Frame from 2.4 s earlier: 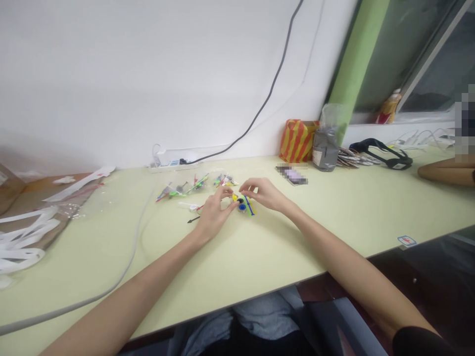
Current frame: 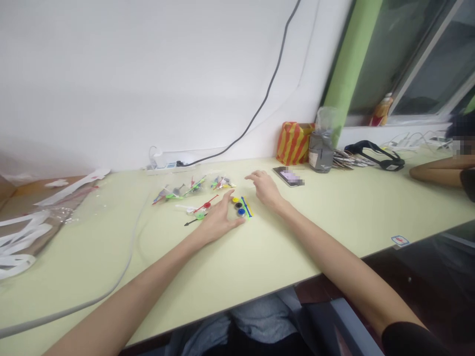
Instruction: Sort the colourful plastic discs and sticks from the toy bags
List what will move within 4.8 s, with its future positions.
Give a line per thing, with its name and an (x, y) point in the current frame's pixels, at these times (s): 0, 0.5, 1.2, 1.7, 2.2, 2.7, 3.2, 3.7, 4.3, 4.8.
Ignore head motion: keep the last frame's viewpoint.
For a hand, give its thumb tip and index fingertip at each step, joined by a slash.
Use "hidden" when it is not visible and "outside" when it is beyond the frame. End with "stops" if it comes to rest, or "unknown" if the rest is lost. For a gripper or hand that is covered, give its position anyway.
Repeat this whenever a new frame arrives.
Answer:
red plastic disc: (207, 205) (207, 205) (219, 183) (228, 200) (222, 198) (227, 199) (229, 198) (255, 197) (250, 197) (251, 198)
red plastic stick: (207, 204) (207, 204) (210, 180) (225, 194) (249, 206) (249, 208) stops
left hand: (245, 219)/(236, 191) (244, 220)/(237, 190) (214, 193)/(208, 180) (231, 202)/(231, 204) (227, 200)/(226, 201) (229, 203)/(232, 198) (234, 204)/(228, 201) (224, 204)/(231, 197) (188, 201)/(200, 198) (195, 205)/(199, 206)
right hand: (260, 186)/(246, 180) (249, 186)/(238, 178) (221, 184)/(222, 184) (230, 196)/(233, 196) (243, 195)/(251, 202) (242, 197)/(248, 205) (230, 200)/(230, 199) (258, 196)/(257, 199) (253, 197)/(250, 197) (255, 187)/(249, 188)

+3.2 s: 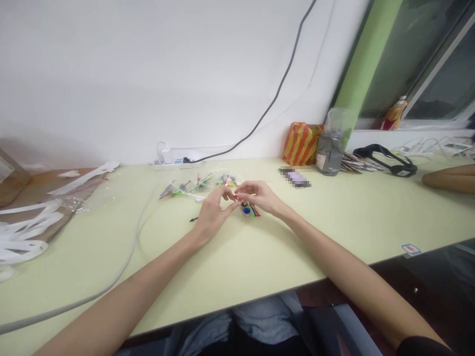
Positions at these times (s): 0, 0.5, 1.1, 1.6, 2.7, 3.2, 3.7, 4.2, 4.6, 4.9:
red plastic disc: (235, 196) (260, 196) (256, 196) stops
white plastic stick: hidden hidden hidden hidden (231, 194) (248, 192) (249, 203) (250, 204) stops
left hand: (240, 202)/(233, 198) (230, 202)/(237, 195) (194, 197)/(206, 194) (200, 201)/(204, 202) (235, 203)/(233, 207) (230, 199)/(229, 201) (233, 203)/(231, 203) (233, 203)/(231, 204) (234, 203)/(231, 204) (236, 206)/(228, 202)
right hand: (237, 197)/(236, 197) (263, 195)/(262, 199) (258, 196)/(255, 196) (261, 186)/(255, 187) (232, 196)/(235, 201) (250, 189)/(254, 195) (251, 196)/(256, 204) (249, 196)/(254, 204) (250, 192)/(255, 201) (233, 197)/(231, 199)

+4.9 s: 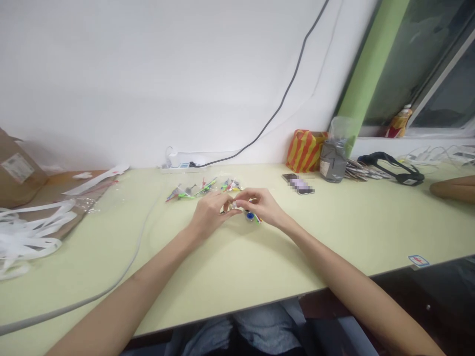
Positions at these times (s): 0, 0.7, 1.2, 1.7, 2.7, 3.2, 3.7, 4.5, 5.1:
white plastic disc: (233, 206) (265, 206) stops
green plastic disc: (209, 217) (209, 217) (209, 217) (209, 217) (229, 199) (234, 207) stops
black plastic stick: (210, 217) (210, 217) (210, 217) (210, 217) (231, 201) (238, 208) (256, 203) (256, 212) (256, 212)
left hand: (241, 210)/(232, 207) (211, 192)/(218, 187) (206, 193)/(214, 189) (201, 193)/(210, 188) (232, 203)/(230, 197) (237, 209)/(239, 208) (236, 208)/(235, 208) (240, 210)/(239, 207) (242, 214)/(233, 207)
right hand: (238, 201)/(236, 203) (271, 209)/(268, 210) (264, 209)/(261, 201) (265, 211)/(254, 194) (231, 203)/(227, 196) (236, 204)/(238, 206) (256, 198)/(259, 205) (253, 203)/(259, 210) (239, 208)/(238, 208)

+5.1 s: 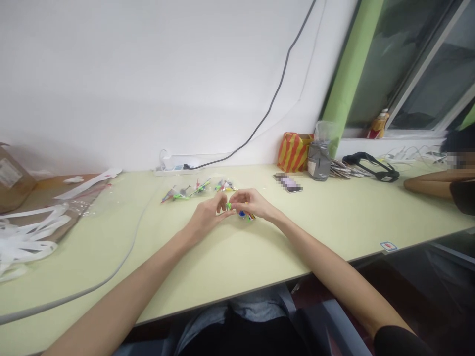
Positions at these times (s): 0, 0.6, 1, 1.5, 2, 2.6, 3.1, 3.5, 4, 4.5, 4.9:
green plastic disc: (229, 207) (259, 208) (257, 210) stops
left hand: (234, 212)/(226, 206) (222, 206)/(227, 194) (222, 205)/(228, 195) (222, 206)/(229, 195) (209, 199)/(217, 190) (199, 202)/(205, 187) (204, 206)/(207, 191) stops
right hand: (231, 206)/(230, 206) (264, 212)/(263, 211) (262, 214)/(261, 209) (263, 212)/(261, 209) (264, 214)/(262, 211) (237, 196)/(226, 184) (226, 195)/(221, 188) (236, 188)/(233, 190) (250, 185)/(247, 187) (248, 185)/(244, 186) (241, 182)/(239, 182)

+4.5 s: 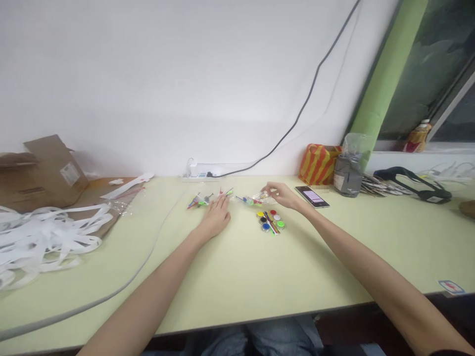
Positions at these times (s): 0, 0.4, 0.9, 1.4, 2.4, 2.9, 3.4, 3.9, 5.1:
clear plastic toy bag: (255, 199) (251, 200) (244, 207) (242, 193) (251, 195) (256, 204) (248, 204) (258, 193) (247, 186)
blue stick with grey disc: (245, 200) (240, 202) (235, 207) stops
black stick with grey disc: hidden hidden (244, 217) (251, 226) stops
left hand: (227, 213)/(230, 198) (226, 213)/(230, 198) (224, 212)/(235, 193) (224, 195)/(232, 200) (233, 193)/(233, 200) (238, 196)/(233, 207) (230, 192)/(226, 199) (251, 203)/(244, 214) (237, 201)/(239, 206)
right hand: (273, 196)/(270, 196) (267, 192)/(265, 192) (256, 199)/(253, 199) (249, 175)/(240, 170) (269, 193)/(269, 186) (276, 191)/(275, 198) (267, 201)/(264, 205) (269, 197)/(272, 201) (259, 204)/(255, 196)

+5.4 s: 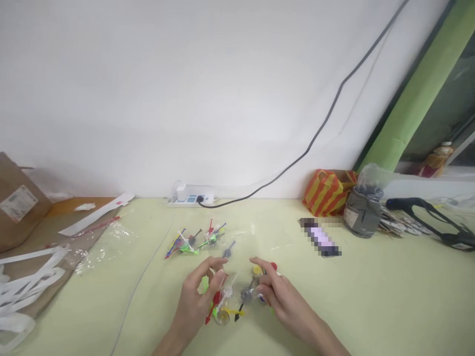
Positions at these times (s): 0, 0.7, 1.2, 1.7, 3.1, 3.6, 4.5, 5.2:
clear plastic toy bag: (241, 257) (233, 269) (247, 276) (248, 272) (282, 247) stops
blue stick with grey disc: (228, 252) (228, 252) hidden hidden (229, 261) (262, 253) (242, 284) (241, 295)
left hand: (223, 269)/(226, 266) (218, 267)/(219, 265) (224, 272)/(229, 269) (237, 279)/(237, 281) (237, 305)/(246, 290) (240, 309)/(249, 293) (240, 298)/(242, 268) (238, 307)/(241, 286)
right hand: (260, 285)/(249, 262) (252, 296)/(247, 284) (251, 315)/(260, 318) (274, 283)/(272, 283) (233, 258)/(230, 257) (267, 252)/(265, 249) (243, 290)/(244, 286) (239, 305)/(237, 301)

